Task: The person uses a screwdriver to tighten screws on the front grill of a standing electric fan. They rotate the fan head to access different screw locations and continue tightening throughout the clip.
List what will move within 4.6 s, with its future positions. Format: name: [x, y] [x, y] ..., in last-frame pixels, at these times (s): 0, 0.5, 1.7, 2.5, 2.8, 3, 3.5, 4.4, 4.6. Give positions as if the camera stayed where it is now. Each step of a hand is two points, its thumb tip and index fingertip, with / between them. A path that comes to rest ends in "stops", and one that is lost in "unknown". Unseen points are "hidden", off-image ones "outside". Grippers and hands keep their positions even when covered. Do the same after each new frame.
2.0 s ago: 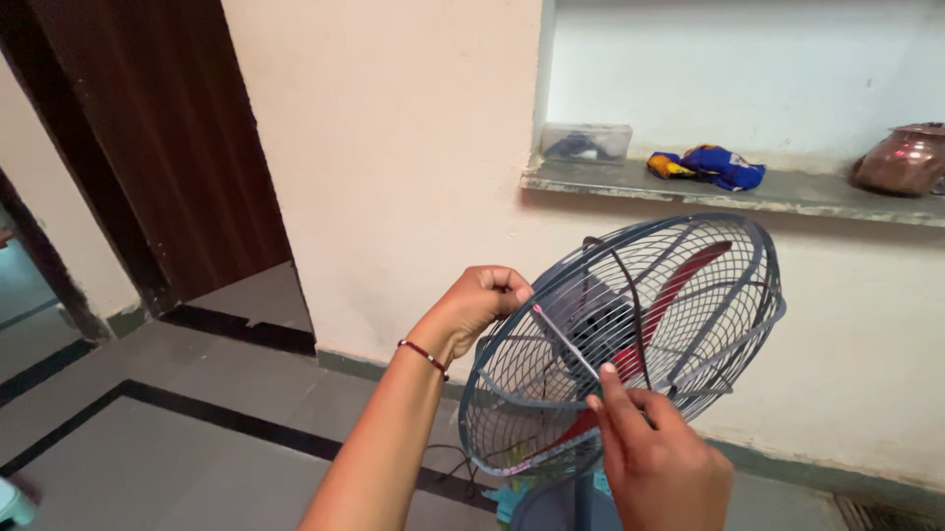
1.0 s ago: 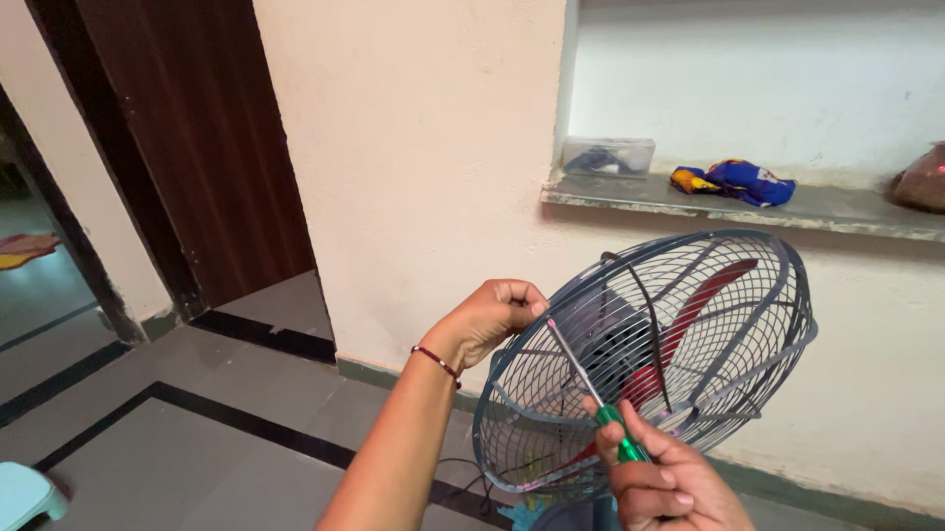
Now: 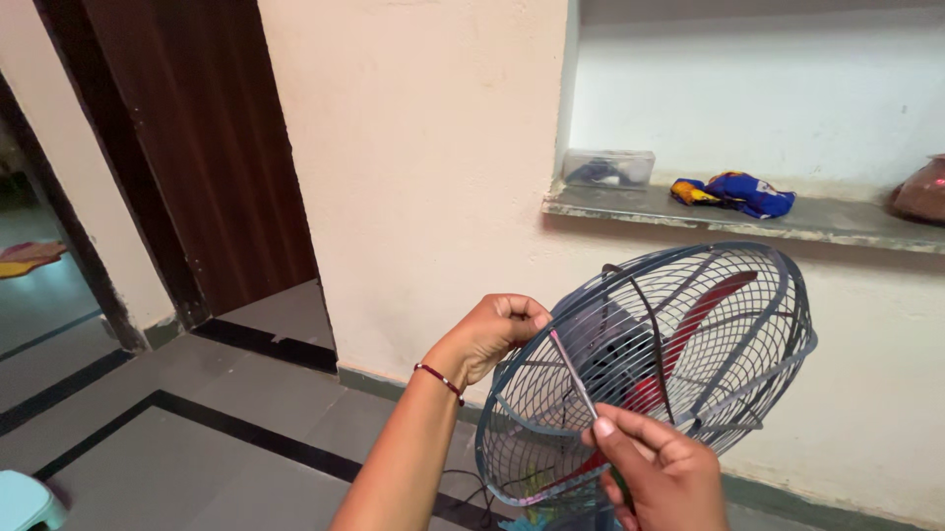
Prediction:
right hand: [601, 420]/[598, 413] [602, 433]/[572, 420] [601, 437]/[607, 407] [616, 426]/[589, 419] [585, 445]/[597, 412] [583, 438]/[594, 396] [598, 418]/[595, 393] [602, 427]/[590, 413] [590, 449]/[605, 412]

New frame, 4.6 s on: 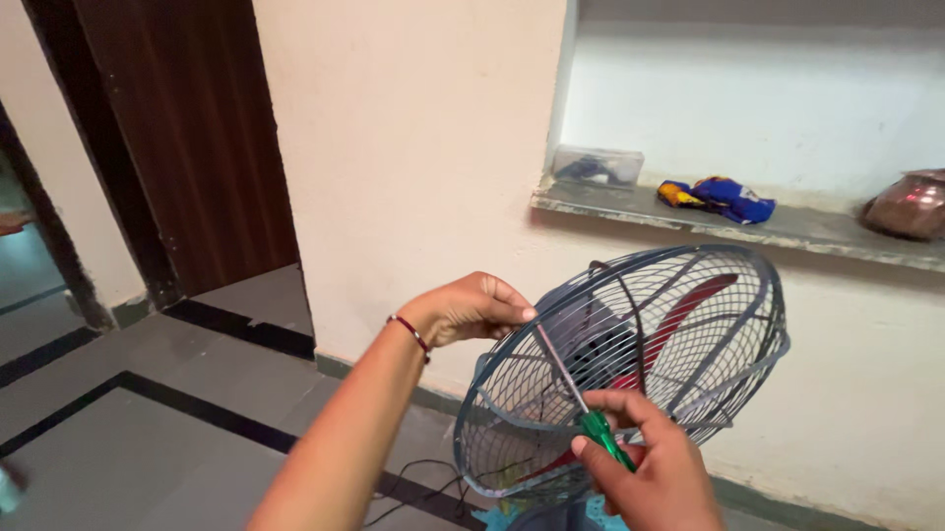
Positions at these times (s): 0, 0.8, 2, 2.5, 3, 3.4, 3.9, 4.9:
green-handled screwdriver: [583, 407] [596, 395] [592, 413] [605, 425] [658, 479] [664, 496] [578, 501] [515, 500]
left hand: [532, 317]/[528, 319] [549, 311]/[536, 322] [542, 309]/[542, 323] [516, 334]/[515, 341] [482, 372]/[454, 343] [465, 363]/[464, 350] [456, 362]/[457, 355] [460, 415]/[465, 406]
right hand: [575, 441]/[591, 404] [594, 441]/[598, 392] [597, 426]/[592, 401] [624, 433]/[609, 420] [663, 496]/[664, 472] [659, 515]/[667, 501] [572, 527]/[578, 508] [519, 521]/[532, 498]

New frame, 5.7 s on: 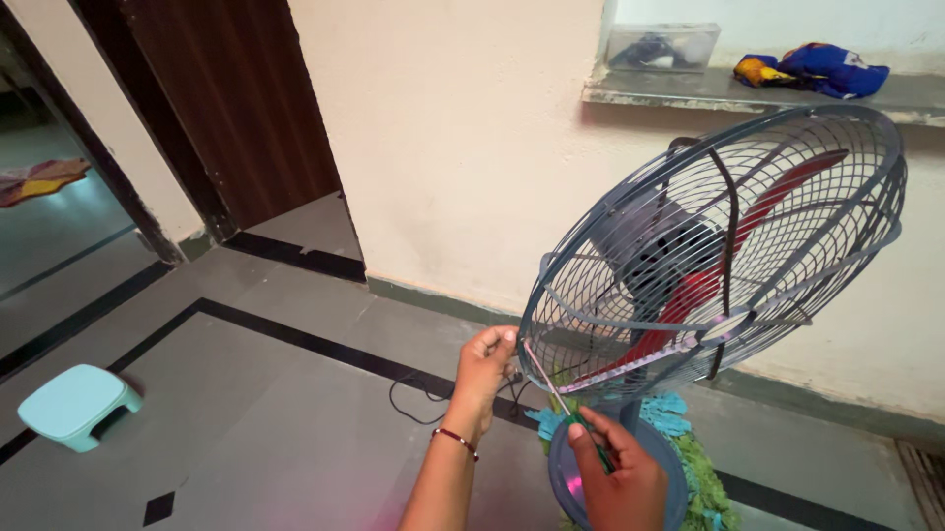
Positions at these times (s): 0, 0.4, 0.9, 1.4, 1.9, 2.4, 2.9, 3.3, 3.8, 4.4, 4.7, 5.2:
green-handled screwdriver: [570, 412] [562, 414] [557, 413] [559, 413] [555, 406] [554, 410] [543, 420] [553, 414] [553, 408] [550, 414] [646, 430] [778, 286]
left hand: [512, 334]/[522, 335] [514, 334]/[523, 337] [513, 332]/[523, 334] [511, 333]/[523, 338] [509, 329]/[516, 334] [505, 329]/[510, 332] [503, 329]/[507, 332] [506, 329]/[505, 331] [506, 327]/[505, 331] [508, 329]/[509, 333] [506, 309]/[509, 306] [540, 266]/[559, 258]
right hand: [575, 429]/[586, 411] [569, 432]/[576, 414] [573, 427]/[567, 418] [583, 423]/[572, 425] [556, 439]/[579, 412] [558, 436]/[570, 413] [565, 431]/[555, 434] [555, 442]/[569, 414] [562, 432]/[568, 418] [548, 441]/[558, 423] [620, 421]/[638, 421] [743, 287]/[785, 259]

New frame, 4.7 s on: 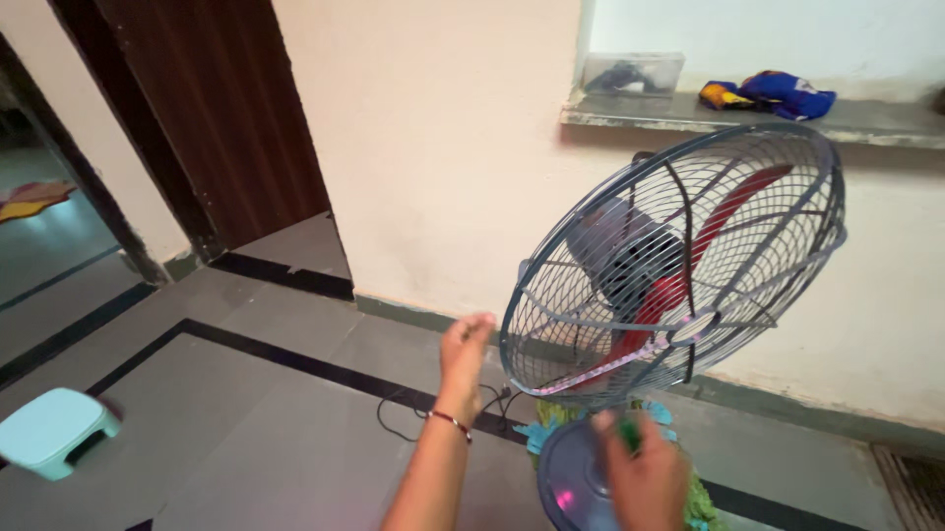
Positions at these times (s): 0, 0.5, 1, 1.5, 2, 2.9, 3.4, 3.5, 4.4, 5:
green-handled screwdriver: [626, 428] [737, 290] [764, 280] [798, 292] [712, 475] [678, 474] [676, 480] [678, 479] [684, 462] [671, 460]
grey standing fan with red blades: [667, 270] [660, 279] [672, 292] [681, 289] [680, 295] [679, 292] [679, 292] [680, 293] [677, 291] [669, 289]
left hand: [493, 320]/[496, 317] [523, 276]/[541, 269] [606, 323]/[608, 293] [606, 337]/[599, 308] [581, 390]/[582, 385] [585, 403]/[587, 395] [585, 405]/[586, 397] [586, 405]/[588, 397] [581, 402]/[583, 395] [574, 400]/[575, 392]
right hand: [602, 420]/[619, 420] [706, 292]/[742, 267] [740, 277]/[756, 253] [766, 295]/[779, 282] [702, 484]/[716, 446] [677, 492]/[676, 458] [674, 494]/[676, 467] [674, 494]/[676, 468] [709, 497]/[708, 464] [688, 492]/[695, 458]

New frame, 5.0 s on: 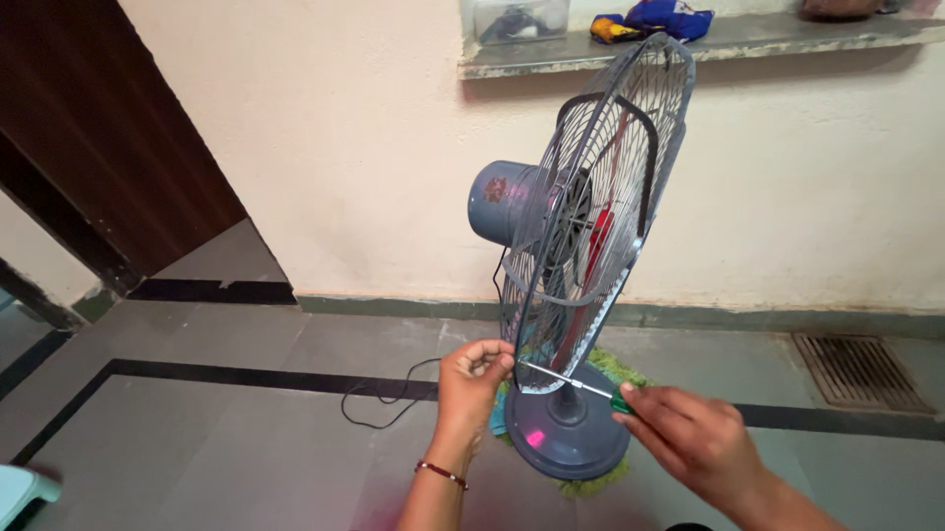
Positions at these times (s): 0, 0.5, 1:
right hand: [621, 420]/[623, 387] [630, 404]/[631, 421] [618, 421]/[626, 395]

